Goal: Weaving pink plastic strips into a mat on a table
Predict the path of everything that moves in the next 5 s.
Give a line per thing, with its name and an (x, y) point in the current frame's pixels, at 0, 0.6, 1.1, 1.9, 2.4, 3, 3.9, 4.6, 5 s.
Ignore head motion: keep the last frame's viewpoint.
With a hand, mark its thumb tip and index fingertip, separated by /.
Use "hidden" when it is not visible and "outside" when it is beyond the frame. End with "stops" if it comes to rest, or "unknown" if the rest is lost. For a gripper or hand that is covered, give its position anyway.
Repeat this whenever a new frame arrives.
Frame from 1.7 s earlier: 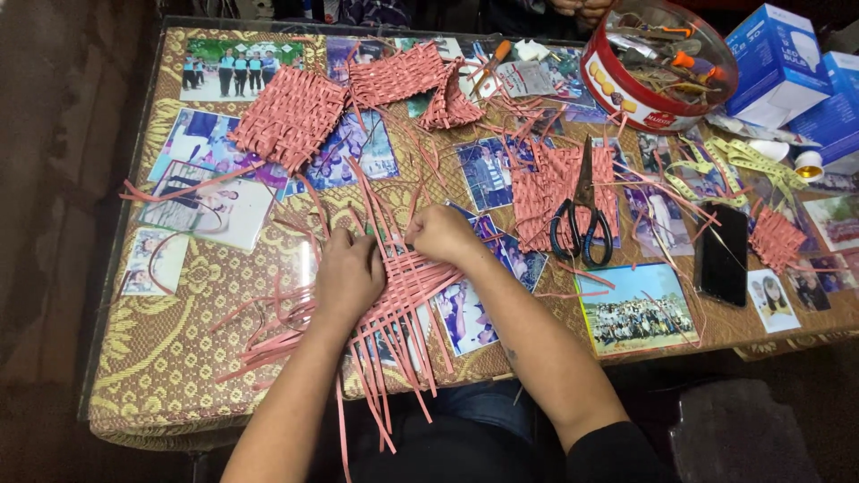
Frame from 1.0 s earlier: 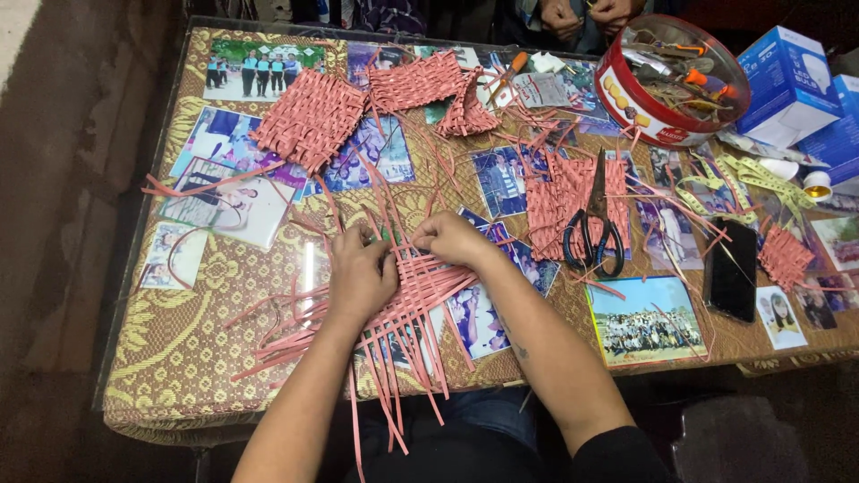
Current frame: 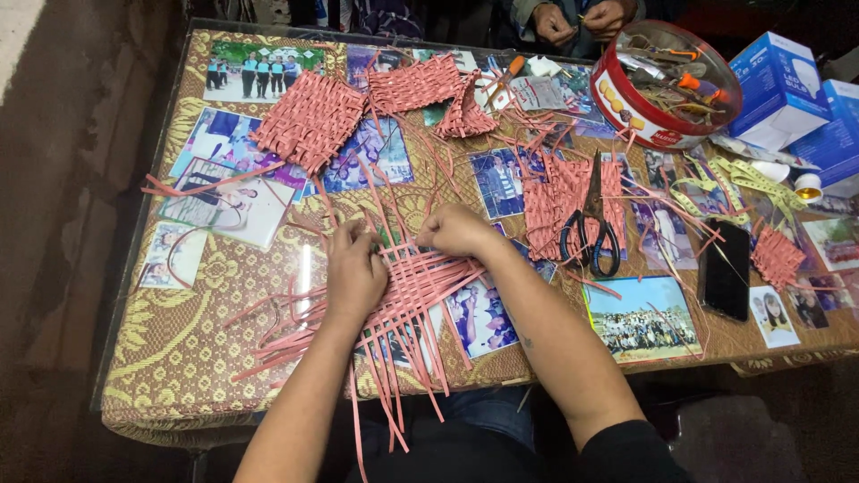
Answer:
left hand: (372, 261)/(381, 245) (382, 264)/(377, 254) (365, 251)/(371, 248) (380, 249)/(381, 241) (375, 246)/(377, 244) (387, 246)/(378, 234) (379, 242)/(375, 231) (385, 266)/(383, 247) (385, 268)/(382, 249)
right hand: (418, 244)/(418, 244) (415, 246)/(416, 232) (395, 242)/(386, 241) (393, 253)/(390, 250) (394, 255)/(392, 252) (396, 256)/(398, 255) (398, 256)/(401, 256) (401, 248)/(396, 247) (427, 223)/(425, 224)

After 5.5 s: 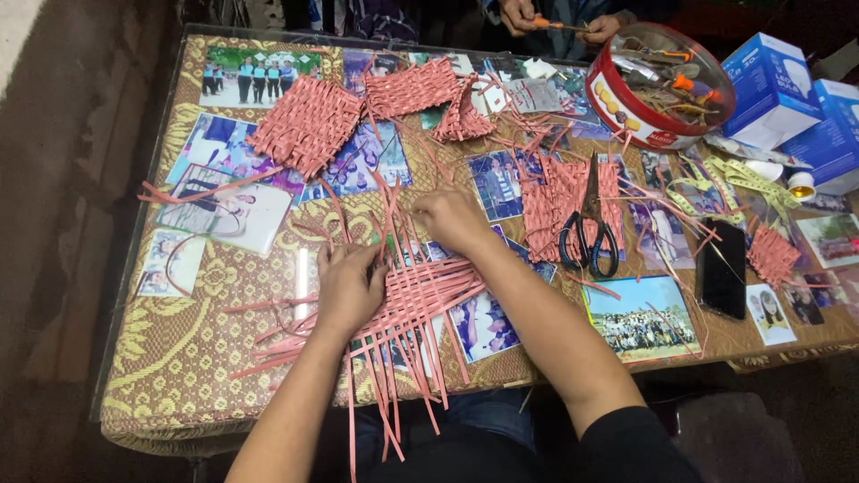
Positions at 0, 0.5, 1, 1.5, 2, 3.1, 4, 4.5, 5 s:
left hand: (386, 272)/(383, 250) (381, 281)/(380, 249) (380, 281)/(380, 247) (378, 278)/(381, 247) (375, 280)/(380, 247) (365, 272)/(380, 258) (369, 271)/(357, 249) (354, 237)/(365, 224) (367, 233)/(355, 235)
right hand: (420, 218)/(408, 214) (439, 235)/(440, 237) (441, 245)/(447, 251) (433, 257)/(436, 259) (424, 264)/(426, 256) (394, 260)/(394, 257) stops

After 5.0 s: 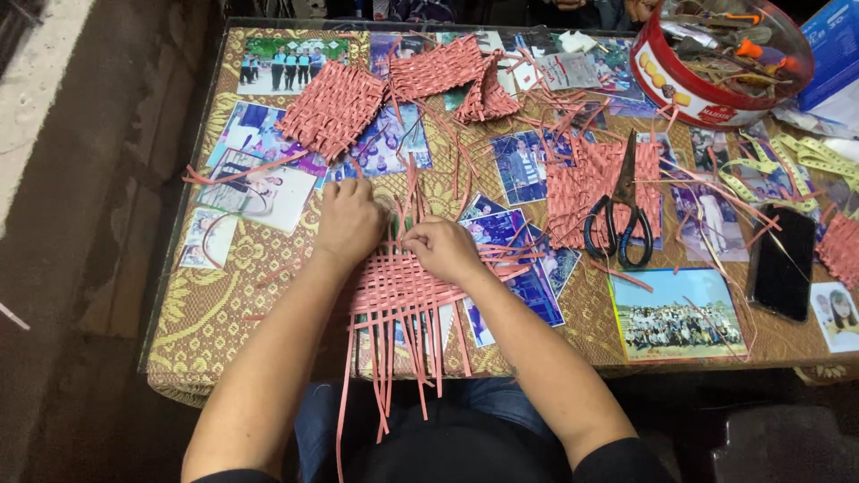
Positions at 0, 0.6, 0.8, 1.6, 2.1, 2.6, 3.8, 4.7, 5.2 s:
left hand: (383, 214)/(372, 216) (386, 215)/(360, 212) (373, 208)/(360, 209) (394, 227)/(387, 230) (373, 248)/(383, 242) (381, 252)/(388, 243) (381, 260)/(383, 245) (371, 257)/(378, 250) (359, 247)/(359, 243)
right hand: (407, 245)/(404, 242) (409, 245)/(407, 243) (411, 243)/(408, 242) (411, 245)/(410, 244) (412, 247)/(410, 245) (408, 248)/(405, 245) (447, 240)/(448, 242) (385, 251)/(379, 249) (385, 256)/(383, 244)

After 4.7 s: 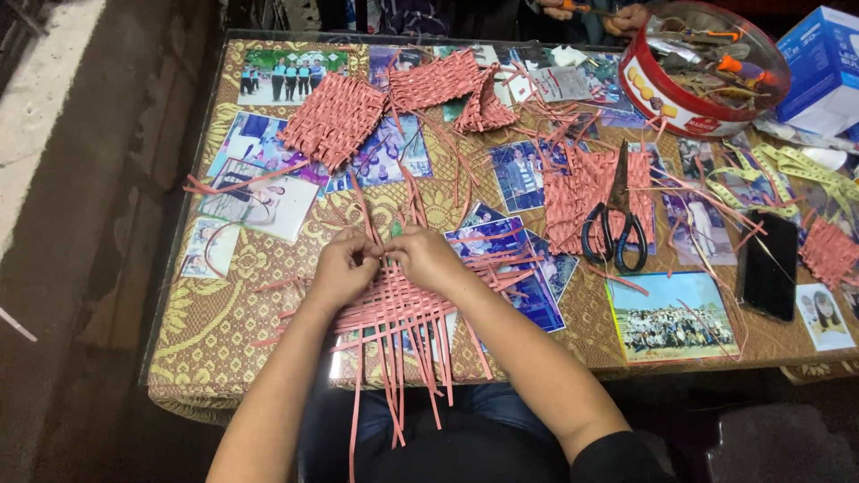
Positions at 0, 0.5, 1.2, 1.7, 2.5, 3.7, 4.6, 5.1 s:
left hand: (372, 262)/(379, 255) (360, 252)/(360, 247) (364, 235)/(360, 241) (376, 228)/(358, 229) (354, 239)/(359, 241) (367, 256)/(357, 229) (379, 285)/(363, 271) (380, 285)/(365, 272)
right hand: (387, 255)/(381, 253) (386, 260)/(384, 248) (384, 264)/(382, 261) (385, 261)/(383, 257) (383, 261)/(381, 254) (383, 259)/(381, 257) (382, 259)/(382, 257) (428, 221)/(424, 221)

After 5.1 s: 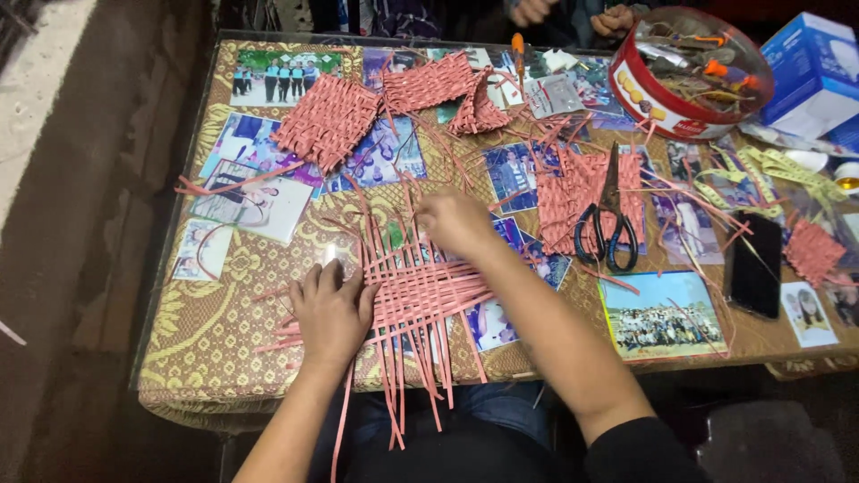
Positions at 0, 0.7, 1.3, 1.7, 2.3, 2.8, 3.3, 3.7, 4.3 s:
right hand: (424, 223)/(420, 223) (444, 237)/(445, 240) (444, 247)/(446, 248) (405, 244)/(403, 243) (366, 266)/(362, 267) (370, 262)/(369, 262) (372, 267)/(374, 272) (376, 266)/(374, 270) (369, 271)/(366, 263)

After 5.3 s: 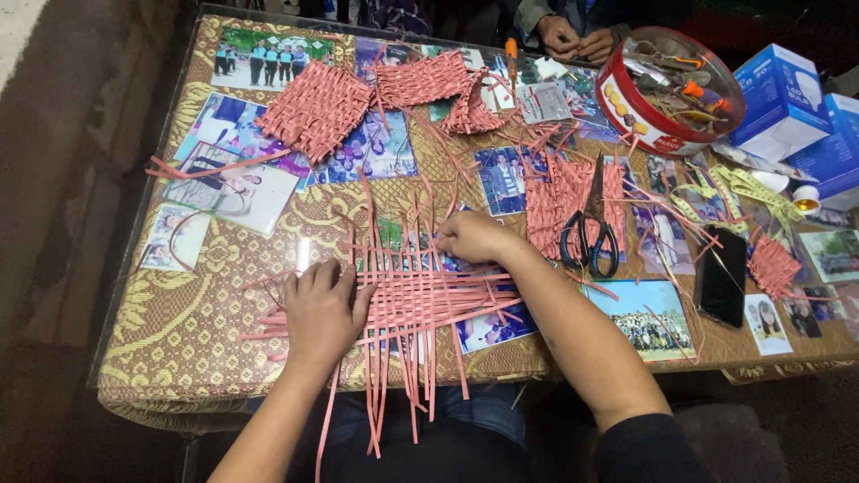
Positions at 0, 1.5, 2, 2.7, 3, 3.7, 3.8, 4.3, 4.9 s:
left hand: (377, 287)/(354, 269) (353, 294)/(368, 256) (356, 294)/(361, 253) (397, 278)/(362, 253) (396, 280)/(361, 250) (389, 288)/(360, 269) (390, 288)/(361, 275) (375, 290)/(362, 275) (378, 292)/(363, 276)
right hand: (441, 244)/(438, 250) (435, 247)/(434, 249) (444, 241)/(443, 245) (418, 259)/(409, 248) (415, 264)/(407, 253) (417, 271)/(408, 264) (416, 274)/(409, 266) (416, 273)/(407, 258) (399, 283)/(391, 272)

